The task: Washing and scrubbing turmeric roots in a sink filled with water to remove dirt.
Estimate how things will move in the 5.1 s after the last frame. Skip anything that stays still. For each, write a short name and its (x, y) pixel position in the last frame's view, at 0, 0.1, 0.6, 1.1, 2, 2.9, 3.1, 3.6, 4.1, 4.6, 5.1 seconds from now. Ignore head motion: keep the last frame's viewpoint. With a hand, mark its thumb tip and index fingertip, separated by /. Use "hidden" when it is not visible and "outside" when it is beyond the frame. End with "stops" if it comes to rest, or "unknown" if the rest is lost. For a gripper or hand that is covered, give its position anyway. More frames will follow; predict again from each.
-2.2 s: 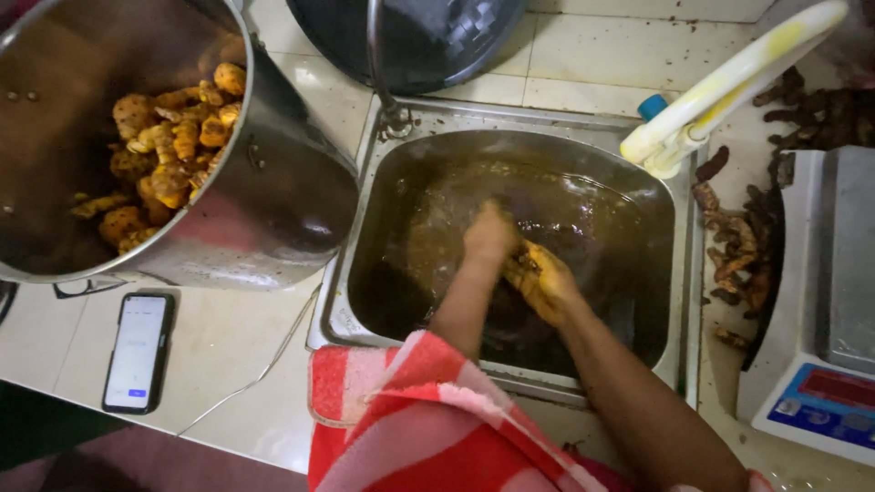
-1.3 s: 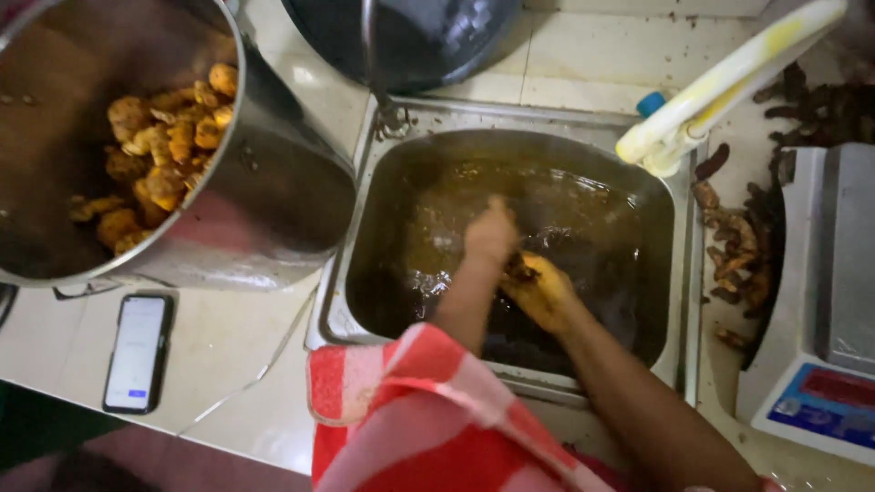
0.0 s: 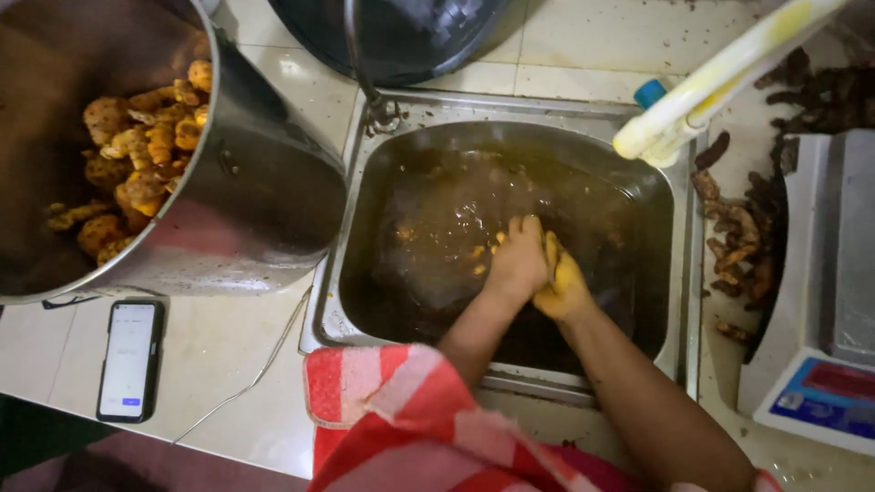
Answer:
knobby turmeric root: (549, 261) (551, 260) (557, 251) (548, 261) (562, 255) (561, 244) (550, 259) (529, 269) (538, 250) (539, 264) (539, 263)
steel wool scrubber: hidden hidden hidden (529, 244) (550, 242) (467, 237) (520, 241) (494, 211) (464, 225) (463, 229) (463, 234)
left hand: (553, 238)/(537, 236) (550, 227)/(536, 228) (515, 211)/(501, 200) (549, 251)/(533, 232) (552, 247)/(537, 235) (480, 246)/(465, 234) (529, 247)/(519, 227) (504, 208)/(491, 199) (473, 249)/(456, 217) (533, 251)/(522, 239) (544, 254)/(533, 247)
right hand: (556, 229)/(529, 242) (558, 229)/(529, 242) (573, 229)/(544, 239) (558, 228)/(541, 235) (566, 230)/(551, 230) (577, 224)/(559, 238) (560, 228)/(550, 260) (531, 240)/(516, 266) (551, 229)/(532, 243) (542, 251)/(535, 252) (540, 238)/(528, 250)

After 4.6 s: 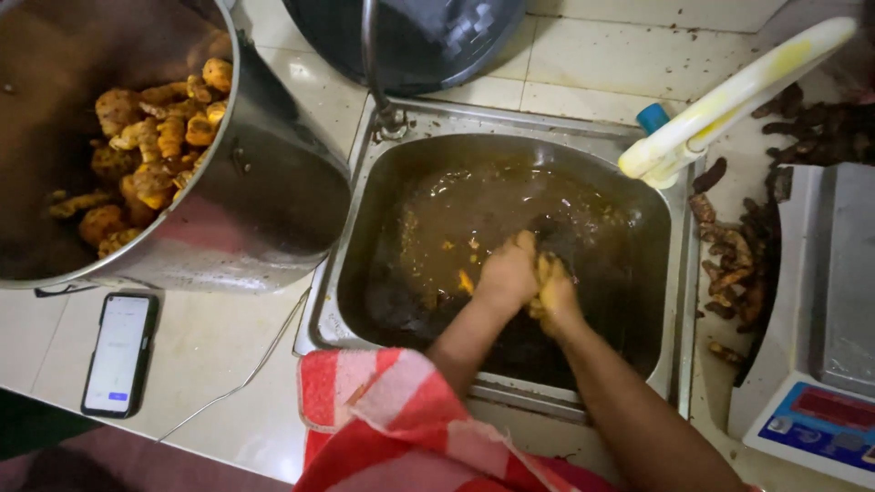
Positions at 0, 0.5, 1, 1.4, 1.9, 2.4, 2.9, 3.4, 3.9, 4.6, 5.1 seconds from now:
steel wool scrubber: (468, 239) (467, 243) (466, 247) (474, 244) (484, 240) (495, 236) (527, 232) (468, 234) (522, 256) (516, 250) (508, 240)
left hand: (537, 263)/(527, 251) (549, 266)/(537, 259) (479, 263)/(459, 244) (553, 261)/(543, 246) (543, 241)/(529, 242) (515, 244)/(495, 231) (534, 235)/(515, 221) (481, 239)/(463, 224) (532, 258)/(535, 254) (525, 259)/(525, 255) (523, 249)/(515, 230)
right hand: (545, 264)/(537, 265) (544, 251)/(531, 263) (547, 245)/(542, 261) (557, 245)/(537, 265) (558, 250)/(537, 262) (574, 247)/(544, 272) (577, 250)/(549, 272) (580, 246)/(545, 266) (565, 250)/(539, 277) stops

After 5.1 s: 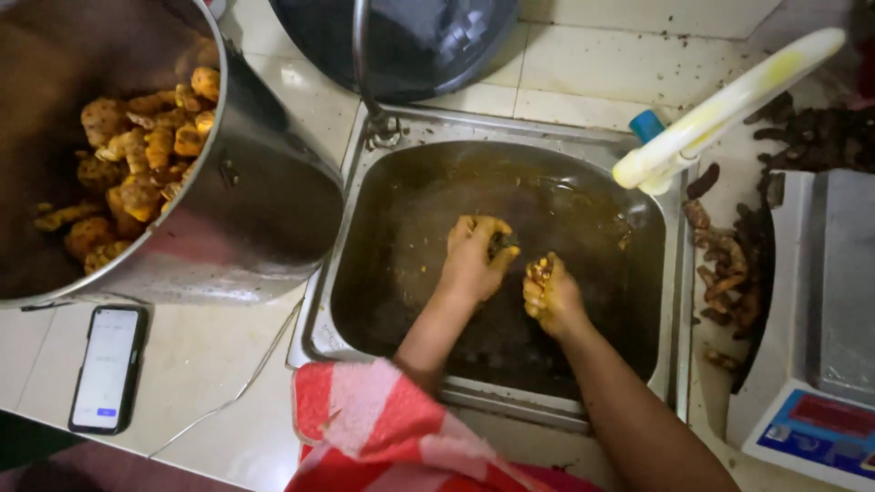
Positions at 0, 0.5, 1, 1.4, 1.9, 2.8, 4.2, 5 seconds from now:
steel wool scrubber: (499, 243) (528, 237) (509, 254) (522, 248) (510, 255) hidden hidden (531, 269)
left hand: (514, 252)/(505, 233) (531, 233)/(517, 226) (523, 254)/(508, 239) (523, 241)/(511, 236) (528, 256)/(506, 236) (572, 274)/(562, 252) (563, 270)/(549, 260) (551, 281)/(537, 247)
right hand: (552, 252)/(535, 278) (555, 255)/(536, 276) (554, 255)/(541, 280) (529, 282)/(533, 274) (549, 254)/(537, 272) (552, 247)/(532, 251) (549, 253)/(532, 275) (544, 259)/(529, 268)

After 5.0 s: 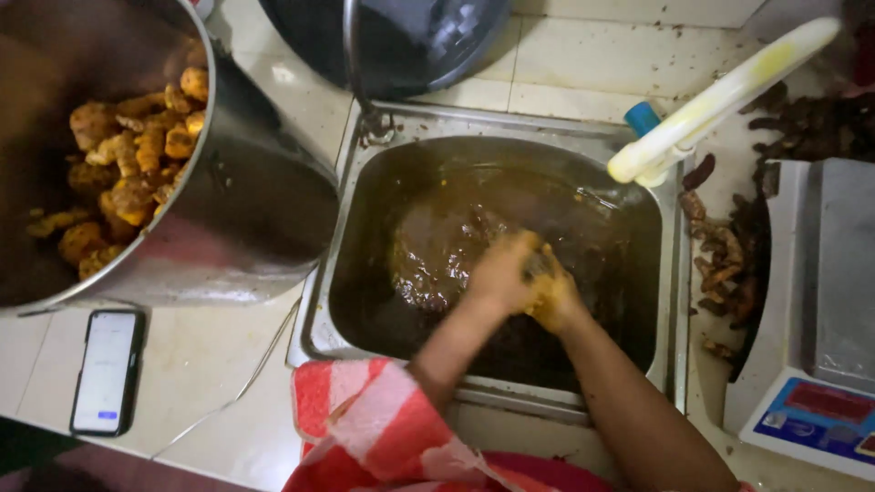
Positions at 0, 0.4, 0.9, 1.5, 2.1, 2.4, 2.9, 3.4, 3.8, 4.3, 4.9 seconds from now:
knobby turmeric root: (537, 272) (538, 269) (540, 265) (540, 264) (539, 275) (544, 262) (510, 268) (513, 282) (535, 270) hidden hidden
steel wool scrubber: (530, 262) (518, 256) (504, 248) (487, 240) (471, 244) (464, 246) (494, 258) (504, 266) (496, 250) hidden hidden
left hand: (550, 275)/(535, 241) (554, 283)/(545, 263) (540, 257)/(527, 246) (502, 244)/(493, 228) (538, 270)/(528, 260) (474, 252)/(453, 237) (497, 235)/(490, 236) (511, 242)/(507, 236) (505, 242)/(494, 233) (541, 264)/(537, 252) (556, 278)/(542, 273)
right hand: (543, 252)/(528, 262) (545, 243)/(535, 269) (541, 245)/(530, 264) (557, 234)/(541, 261) (544, 248)/(531, 272) (568, 238)/(540, 258) (506, 280)/(505, 264) (498, 285)/(501, 271) (506, 277)/(523, 276) (522, 275)/(526, 278) (539, 275)/(541, 277)

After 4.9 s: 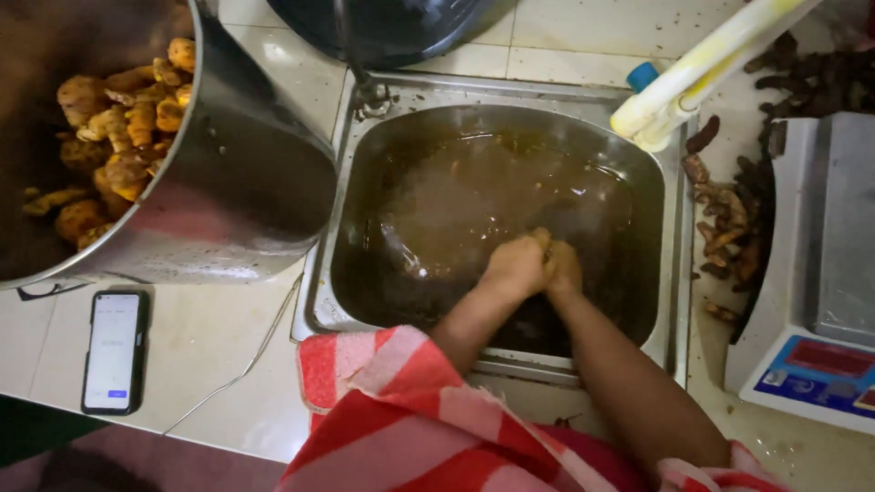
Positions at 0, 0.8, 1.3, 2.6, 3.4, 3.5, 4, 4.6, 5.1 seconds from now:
knobby turmeric root: hidden (523, 233) hidden (533, 234) (541, 235) (538, 239) hidden hidden hidden
steel wool scrubber: hidden (472, 214) (529, 238) (471, 225) (505, 227) (479, 219) hidden hidden hidden
left hand: (555, 253)/(541, 248) (485, 227)/(469, 208) (538, 248)/(525, 225) (481, 236)/(467, 219) (512, 230)/(500, 220) (487, 224)/(471, 200) (548, 250)/(536, 237) (559, 226)/(542, 218) (554, 221)/(534, 209)
right hand: (538, 251)/(541, 253) (509, 238)/(520, 229) (521, 244)/(519, 229) (509, 243)/(518, 232) (518, 243)/(529, 239) (515, 245)/(526, 240) (534, 227)/(533, 235) (526, 234)/(529, 238) (513, 238)/(520, 236)

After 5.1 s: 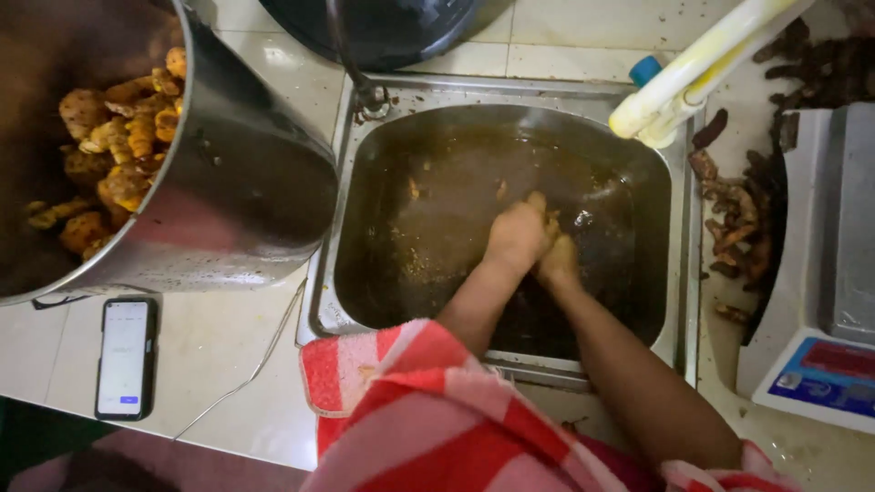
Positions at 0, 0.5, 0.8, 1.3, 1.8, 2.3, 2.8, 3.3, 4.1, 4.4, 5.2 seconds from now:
knobby turmeric root: hidden hidden (530, 243) (532, 243) (541, 226) (550, 240) (535, 237) (538, 230) (546, 240) stops
steel wool scrubber: hidden hidden (478, 205) (526, 227) (478, 208) (543, 230) (530, 225) (517, 221) (499, 220) (497, 219) (493, 215)
left hand: (555, 224)/(535, 212) (549, 236)/(540, 227) (488, 216)/(467, 195) (535, 239)/(517, 220) (485, 215)/(470, 205) (553, 245)/(541, 227) (512, 221)/(496, 199) (533, 224)/(532, 209) (509, 220)/(501, 212) (491, 231)/(495, 219) (500, 212)/(495, 203)
right hand: (515, 241)/(522, 239) (513, 252)/(522, 244) (507, 262)/(521, 242) (518, 266)/(520, 250) (517, 235)/(527, 226) (550, 212)/(535, 247) (543, 213)/(518, 230) (550, 208)/(537, 222) (560, 215)/(552, 229) (556, 214)/(536, 237) (560, 206)/(526, 238)

